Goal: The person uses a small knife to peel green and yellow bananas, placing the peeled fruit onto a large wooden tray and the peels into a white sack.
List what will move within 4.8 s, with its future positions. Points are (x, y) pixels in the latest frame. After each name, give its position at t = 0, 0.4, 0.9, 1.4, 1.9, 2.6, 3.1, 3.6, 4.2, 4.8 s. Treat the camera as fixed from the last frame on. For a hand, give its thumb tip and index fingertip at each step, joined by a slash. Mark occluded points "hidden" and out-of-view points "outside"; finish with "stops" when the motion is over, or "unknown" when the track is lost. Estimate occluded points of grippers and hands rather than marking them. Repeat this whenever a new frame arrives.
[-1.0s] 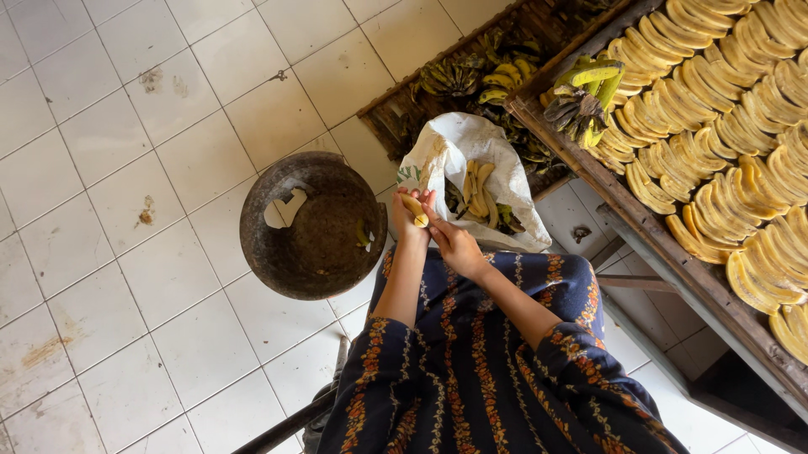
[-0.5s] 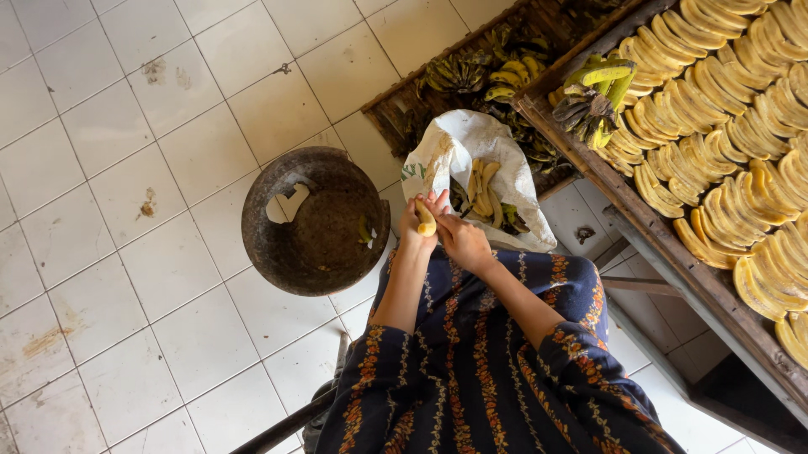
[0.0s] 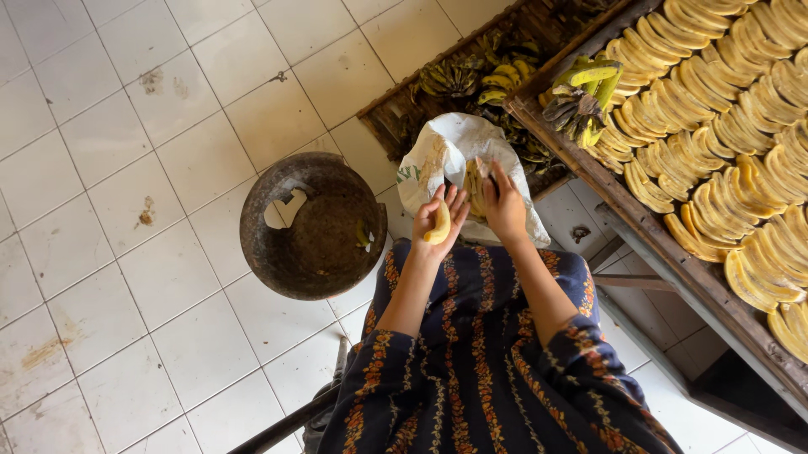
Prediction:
peeled banana: (439, 223) (438, 232) (437, 244) (433, 229) (436, 217) (438, 221) (435, 216) (434, 216) (459, 234) (627, 356)
bunch of green banana peels on a dark stalk: (582, 98) (582, 98) (582, 98) (575, 61) (453, 46) hidden hidden hidden hidden hidden
small knife: (485, 174) hidden hidden hidden hidden hidden hidden hidden (478, 206) (478, 206)
second peeled banana: hidden hidden hidden hidden hidden hidden hidden hidden (494, 183) (709, 390)
left hand: (439, 201)/(444, 185) (437, 216)/(434, 209) (437, 230)/(439, 222) (434, 210)/(433, 203) (434, 196)/(435, 188) (436, 200)/(438, 190) (431, 196)/(435, 186) (428, 197)/(435, 192) (475, 202)/(485, 194) (662, 369)/(691, 383)
right hand: (484, 176)/(489, 157) (506, 203)/(513, 179) (605, 156)/(619, 137) (578, 76)/(592, 76) (460, 66)/(473, 76) (591, 116)/(604, 113) (520, 162)/(528, 166) (483, 190)/(495, 175) (485, 229)/(484, 194) (697, 397)/(716, 385)

